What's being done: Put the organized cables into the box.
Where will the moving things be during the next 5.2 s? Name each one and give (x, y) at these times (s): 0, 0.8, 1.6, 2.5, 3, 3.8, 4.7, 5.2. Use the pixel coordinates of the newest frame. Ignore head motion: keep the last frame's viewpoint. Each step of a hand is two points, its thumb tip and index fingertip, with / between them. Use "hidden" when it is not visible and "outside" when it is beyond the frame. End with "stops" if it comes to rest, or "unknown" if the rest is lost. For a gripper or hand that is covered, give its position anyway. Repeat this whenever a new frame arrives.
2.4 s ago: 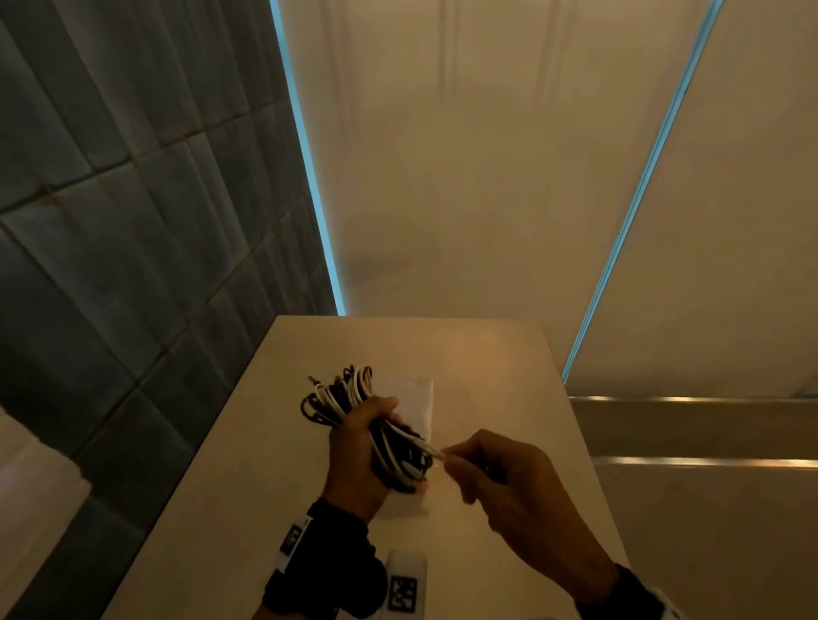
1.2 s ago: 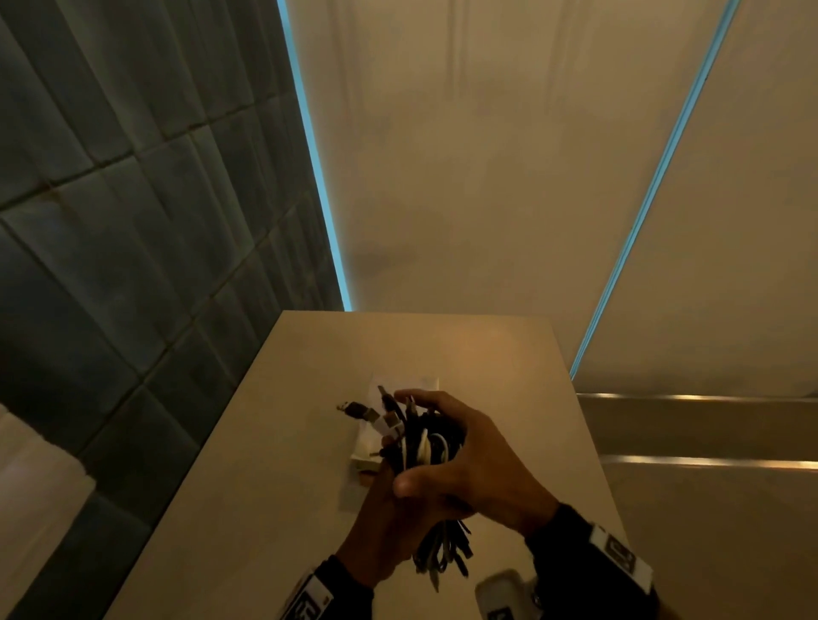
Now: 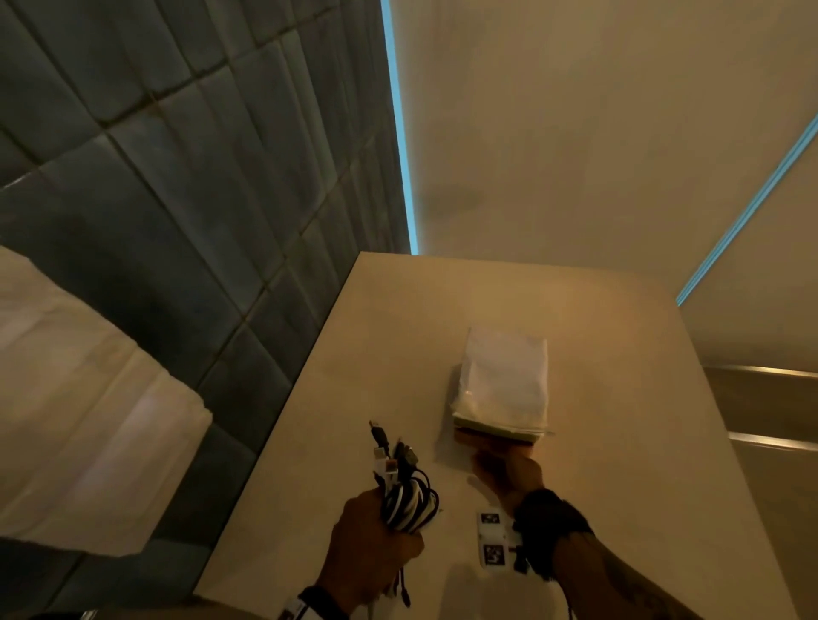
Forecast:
bundle of black and white cables: (403, 499) (449, 497) (499, 518) (491, 474) (489, 477) (500, 489) (493, 482) (497, 481)
red-brown box drawer: (492, 442) (496, 488) (498, 482) stops
left hand: (417, 540)/(405, 527) (448, 529)/(453, 507) (510, 525)/(515, 505) (469, 491)/(471, 477) (459, 497)/(463, 486) (496, 469)/(488, 466) (472, 471)/(461, 458) (486, 464)/(467, 453)
right hand: (486, 453)/(486, 451) (488, 548)/(486, 576) (481, 545)/(467, 528) (470, 488)/(471, 484) (459, 477)/(504, 470) (507, 467)/(522, 481) (508, 456)/(533, 484) (498, 448)/(512, 460)

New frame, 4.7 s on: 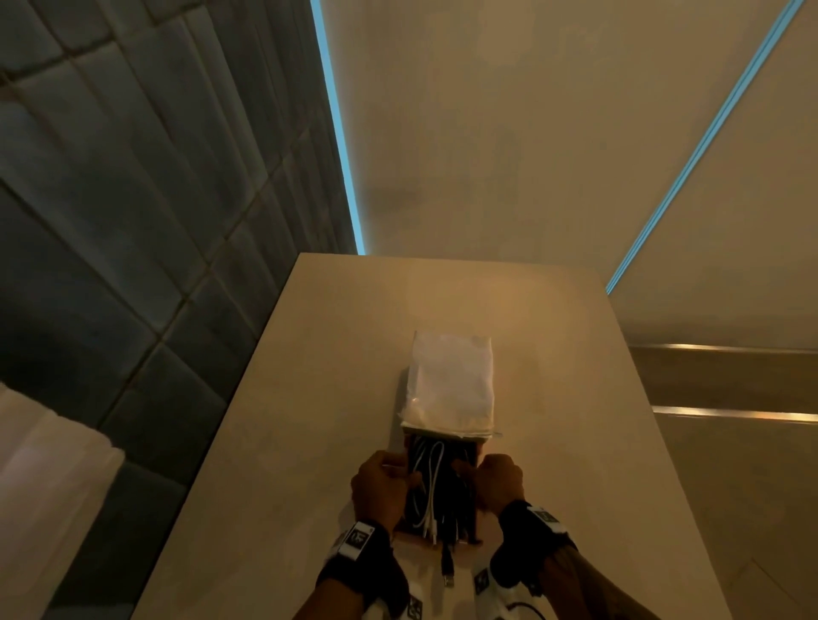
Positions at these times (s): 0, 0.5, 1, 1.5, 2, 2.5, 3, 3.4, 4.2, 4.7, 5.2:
bundle of black and white cables: (441, 488) (445, 487) (442, 482) (444, 481) (442, 484) (437, 481) (439, 482) (440, 483) (440, 479) (440, 480) (441, 461)
red-brown box drawer: (442, 490) (446, 486) (443, 485) (444, 485) (441, 487) (441, 487) (441, 487) (441, 487) (441, 486) (441, 485) (443, 466)
left hand: (419, 479)/(408, 467) (432, 471)/(414, 461) (433, 486)/(410, 465) (423, 487)/(407, 490) (405, 509)/(399, 503) (470, 564)/(448, 566) (412, 507)/(405, 494) (424, 502)/(415, 495) (438, 510)/(417, 502) (420, 503)/(406, 500) (434, 480)/(413, 475)
right hand: (455, 460)/(480, 486) (444, 454)/(459, 463) (464, 452)/(465, 457) (459, 495)/(484, 491) (474, 509)/(492, 516) (445, 514)/(459, 519) (453, 514)/(467, 524) (452, 499)/(461, 524) (448, 507)/(466, 512) (459, 482)/(462, 512) (461, 452)/(471, 482)

